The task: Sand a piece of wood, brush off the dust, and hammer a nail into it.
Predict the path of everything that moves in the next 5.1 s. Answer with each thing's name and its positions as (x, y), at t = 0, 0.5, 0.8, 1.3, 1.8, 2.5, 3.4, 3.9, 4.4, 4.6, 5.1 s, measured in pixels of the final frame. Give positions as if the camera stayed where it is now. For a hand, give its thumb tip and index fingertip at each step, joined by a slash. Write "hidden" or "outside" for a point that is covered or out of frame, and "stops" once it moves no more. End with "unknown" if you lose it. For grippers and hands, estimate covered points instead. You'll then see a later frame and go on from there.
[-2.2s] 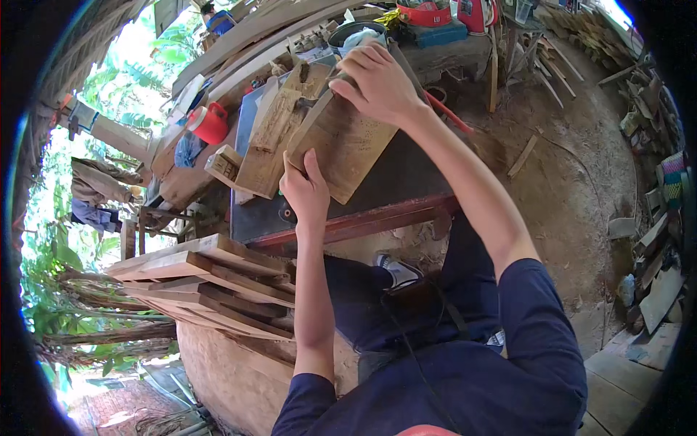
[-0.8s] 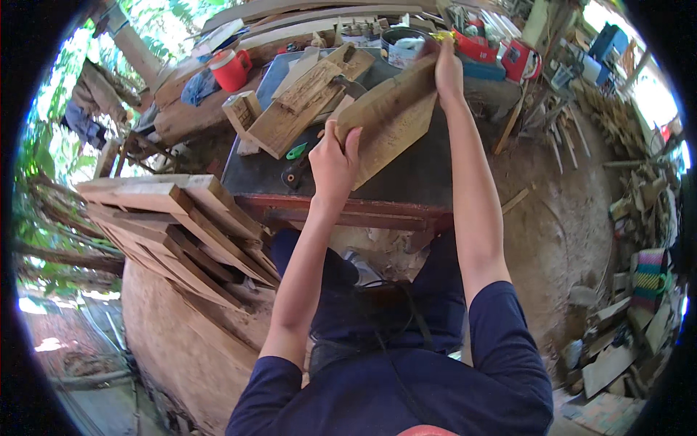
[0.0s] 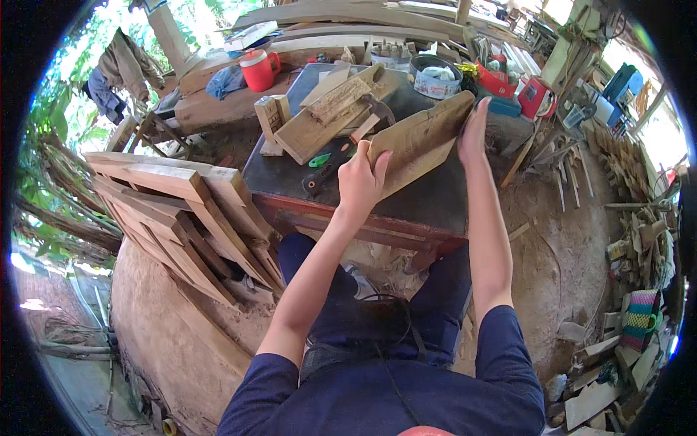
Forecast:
square wooden board: (416, 144) (427, 150) (419, 153) (422, 150) (426, 139) (437, 143) (434, 122) (404, 207) (412, 219) (416, 213) (421, 213)
folded sandpaper: (463, 90) (457, 99) (453, 101) (446, 106) (439, 111) hidden (464, 153) (399, 203) (410, 203) (402, 209) (428, 182)
left hand: (388, 152)/(370, 150) (398, 152)/(381, 150) (392, 157)/(376, 151) (394, 154)/(378, 150) (380, 158)/(368, 153) (408, 159)/(388, 148) (429, 107)/(403, 102) (353, 205)/(353, 213) (359, 225)/(366, 229) (363, 221)/(370, 225) (366, 216)/(364, 223)
right hand: (486, 99)/(452, 92) (467, 83)/(460, 91) (402, 130)/(404, 126) (430, 111)/(448, 118) (383, 138)/(399, 132) (490, 109)/(489, 122) (459, 153)/(486, 127) (411, 231)/(413, 193) (411, 225)/(413, 196) (407, 223)/(402, 197) (422, 193)/(419, 174)

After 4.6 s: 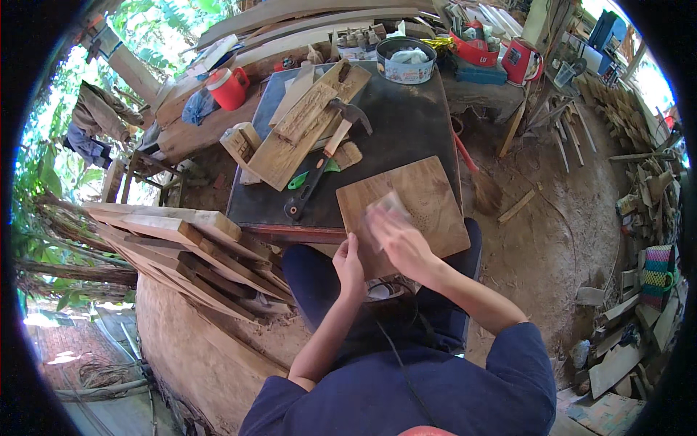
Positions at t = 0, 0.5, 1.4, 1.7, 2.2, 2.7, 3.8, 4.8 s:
folded sandpaper: (386, 216) (410, 183) (385, 202) (413, 194) (402, 221) (429, 254) (395, 188) (452, 233)
left hand: (349, 234)/(359, 234) (352, 229)/(352, 235) (355, 228)/(352, 248) stops
right hand: (393, 230)/(384, 204) (404, 195)/(398, 175) (400, 213)/(384, 200) (416, 216)/(399, 199) (416, 224)/(396, 214) (430, 271)/(408, 258) (409, 194)/(389, 186) (445, 254)/(431, 235)

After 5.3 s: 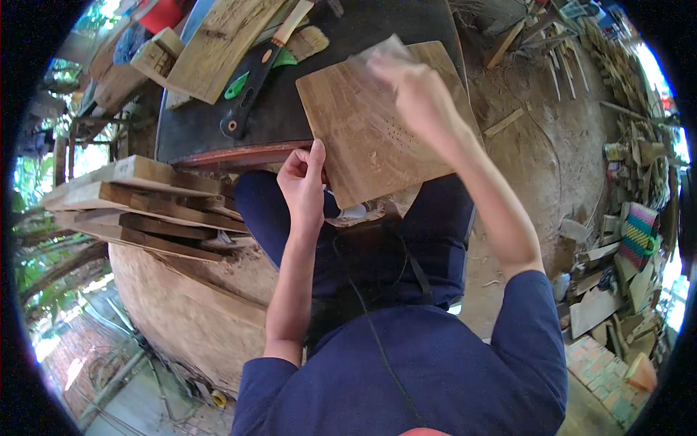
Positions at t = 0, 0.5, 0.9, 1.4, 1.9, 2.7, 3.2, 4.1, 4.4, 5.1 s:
square wooden board: (386, 123) (386, 118) (398, 117) (391, 116) (396, 116) (395, 114) (393, 114) (395, 115) (396, 113) (401, 111)
folded sandpaper: (383, 61) (379, 147) (328, 124) (373, 139) (276, 147) (377, 26) stops
green-handled paintbrush: (282, 58) (282, 58) (282, 58) (282, 58) (282, 58) (282, 58) (282, 58) (282, 58) (281, 72) (348, 145)
left hand: (316, 141)/(316, 168) (308, 142)/(308, 167) (303, 139)/(304, 165) (292, 157)/(302, 181) (257, 158)/(268, 159) (245, 99)/(221, 97) (251, 90)/(230, 83) (262, 83)/(244, 77) (263, 104)/(244, 109) (347, 195)/(337, 179)
right hand: (387, 98)/(370, 86) (408, 160)/(389, 137) (346, 141)/(331, 128) (385, 168)/(367, 148) (366, 162)/(363, 130) (368, 153)/(368, 132) (367, 152)/(367, 131) (366, 150)/(366, 130) (367, 150)/(367, 129) (337, 144)/(336, 116)

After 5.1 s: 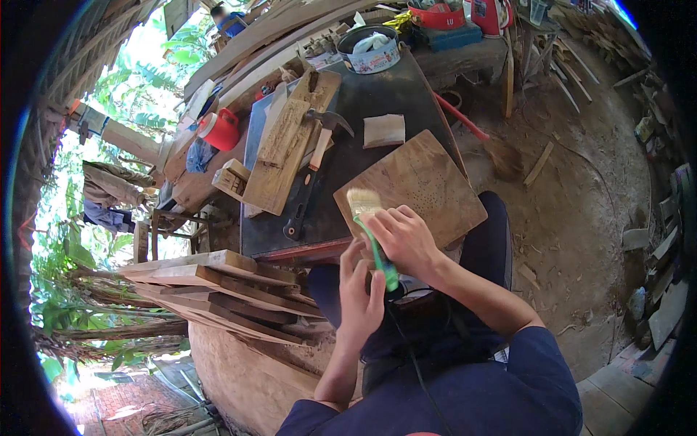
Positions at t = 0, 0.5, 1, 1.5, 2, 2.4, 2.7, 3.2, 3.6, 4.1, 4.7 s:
green-handled paintbrush: (374, 234) (369, 204) (376, 179) (385, 264) (424, 251) (476, 213) (446, 233) (402, 192) (390, 179) (380, 165) (376, 157)
left hand: (382, 270)/(377, 261) (401, 273)/(352, 235) (400, 275)/(334, 236) (398, 277)/(331, 237) (398, 277)/(354, 233) (402, 275)/(365, 231) (403, 273)/(365, 230) stops
right hand: (372, 235)/(365, 215) (369, 196)/(361, 181) (373, 196)/(375, 188) (394, 251)/(393, 241) (422, 247)/(421, 235) (472, 221)/(473, 209) (453, 237)/(445, 215) (405, 198)/(406, 185) (396, 177)/(390, 168) (395, 168)/(397, 160) (391, 166)/(398, 162)

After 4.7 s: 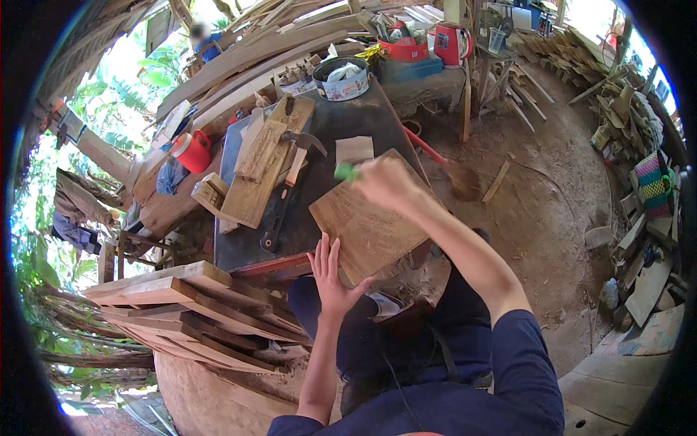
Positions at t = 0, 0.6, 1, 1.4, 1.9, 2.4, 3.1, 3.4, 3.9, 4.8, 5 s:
square wooden board: (376, 220) (380, 220) (376, 217) (379, 217) (390, 201) (367, 162) (326, 169) (334, 227) (348, 242) (349, 220) (355, 227)
green-handled paintbrush: (347, 172) (360, 165) (360, 226) (418, 264) (462, 203) (383, 199) (347, 193) (367, 224) (331, 238) (331, 263) (344, 201)
left hand: (373, 278)/(337, 239) (376, 277)/(339, 240) (376, 279)/(337, 241) (357, 274)/(341, 243) (358, 257)/(362, 231) (342, 216)/(332, 205) (288, 202)/(287, 200) (301, 272)/(302, 265) (338, 294)/(343, 288) (330, 288)/(337, 279) (326, 285)/(341, 280)
right hand: (360, 183)/(365, 179) (365, 171)/(368, 170) (366, 214)/(358, 210) (411, 253)/(395, 245) (435, 209)/(434, 193) (370, 177)/(358, 167) (338, 189)/(331, 177) (356, 220)/(350, 212) (337, 230)/(336, 228) (332, 259)/(332, 255) (341, 222)/(343, 219)

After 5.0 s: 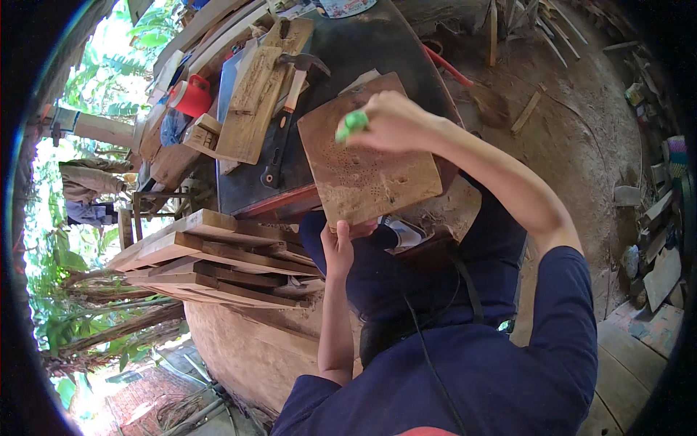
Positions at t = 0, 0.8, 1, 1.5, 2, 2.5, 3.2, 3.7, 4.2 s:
square wooden board: (366, 155) (358, 167) (362, 159) (369, 151) (369, 146) (372, 151) (372, 150) (346, 134) (292, 146)
green-handled paintbrush: (350, 126) (267, 121) (320, 106) (396, 127) (407, 165) (352, 73) (481, 136) (474, 103) (274, 98)
left hand: (336, 221)/(353, 213) (330, 223)/(349, 214) (332, 223)/(352, 215) (340, 216)/(360, 210) (350, 209)/(365, 202) (362, 203)/(373, 196) (435, 218)/(422, 163) (386, 190)/(380, 155) (295, 195)/(283, 184)
right hand: (347, 150)/(350, 147) (297, 132)/(309, 126) (333, 116)/(340, 112) (394, 152)/(388, 148) (393, 168)/(386, 159) (340, 104)/(344, 96) (463, 149)/(451, 136) (437, 107)/(427, 89) (258, 126)/(252, 116)

